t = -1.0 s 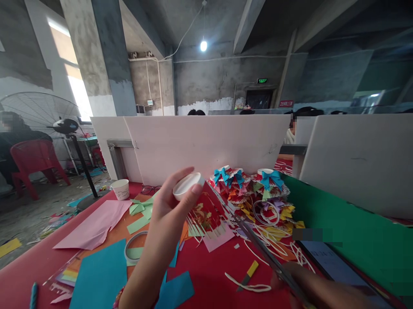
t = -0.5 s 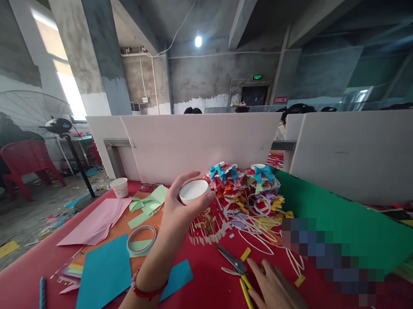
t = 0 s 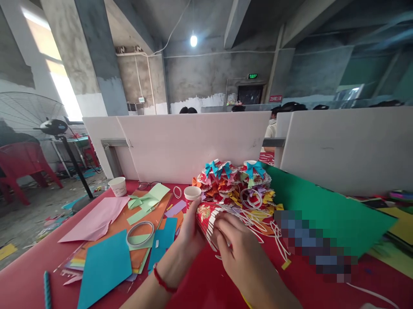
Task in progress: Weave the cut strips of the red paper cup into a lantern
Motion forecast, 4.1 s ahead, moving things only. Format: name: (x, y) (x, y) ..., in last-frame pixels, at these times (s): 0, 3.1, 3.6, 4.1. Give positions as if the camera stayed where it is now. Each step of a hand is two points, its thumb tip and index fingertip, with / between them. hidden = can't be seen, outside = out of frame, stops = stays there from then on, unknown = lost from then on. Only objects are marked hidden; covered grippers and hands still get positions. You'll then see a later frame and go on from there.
red paper cup cut into strips: (209, 221) (225, 228) (235, 239) (232, 219)
left hand: (208, 196)/(211, 200) (233, 204)/(250, 208) (241, 222)/(259, 223) (220, 191)/(232, 197)

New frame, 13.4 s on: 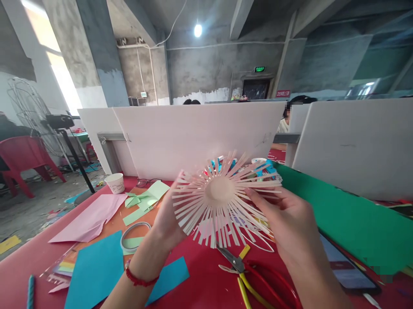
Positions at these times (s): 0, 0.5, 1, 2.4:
red paper cup cut into strips: (221, 197) (223, 203) (230, 218) (216, 208)
left hand: (189, 170)/(221, 191) (203, 193)/(200, 192) (198, 182)/(209, 190) (203, 192)/(206, 194)
right hand: (245, 186)/(248, 184) (247, 191)/(250, 179) (245, 194)/(245, 201) (233, 201)/(228, 191)

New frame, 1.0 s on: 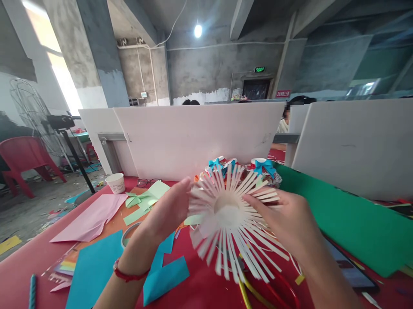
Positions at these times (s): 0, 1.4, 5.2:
red paper cup cut into strips: (230, 216) (216, 207) (234, 207)
left hand: (198, 181)/(209, 189) (203, 191)/(206, 193) (231, 215)/(229, 186)
right hand: (244, 194)/(244, 200) (233, 200)/(228, 190) unknown

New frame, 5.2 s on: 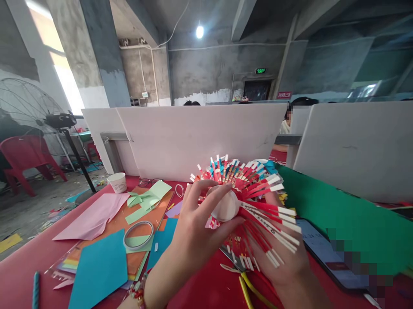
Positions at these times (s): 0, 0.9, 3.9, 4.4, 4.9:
red paper cup cut into strips: (240, 206) (251, 203) (298, 203) (300, 201) (246, 167)
left hand: (237, 214)/(235, 186) (231, 222)/(242, 222) (239, 199)/(257, 203) (292, 199)/(287, 199) (249, 170)/(244, 167)

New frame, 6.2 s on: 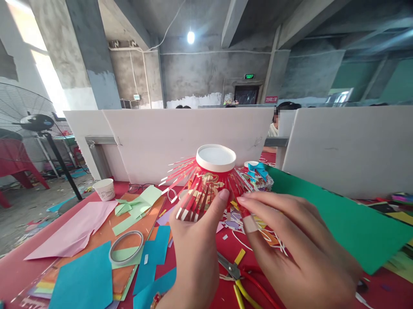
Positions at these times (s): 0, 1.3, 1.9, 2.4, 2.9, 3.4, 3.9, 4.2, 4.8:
red paper cup cut into strips: (212, 179) (220, 182) (228, 182) (235, 184) (234, 180) (240, 185) (237, 185) (236, 186) (248, 185)
left hand: (228, 184)/(220, 178) (235, 192)/(228, 186) (244, 194)/(236, 190) (270, 216)/(238, 192) (266, 200)/(238, 209) (264, 205)/(256, 209) (218, 210)/(206, 201) (247, 216)/(220, 202) (265, 208)/(255, 199)
right hand: (251, 207)/(241, 201) (253, 209)/(250, 212) (260, 205)/(257, 210) (277, 204)/(272, 211) (274, 203)/(270, 209) (277, 204)/(275, 211) (280, 205)/(277, 213) (276, 212)/(274, 218) (277, 206)/(276, 205)

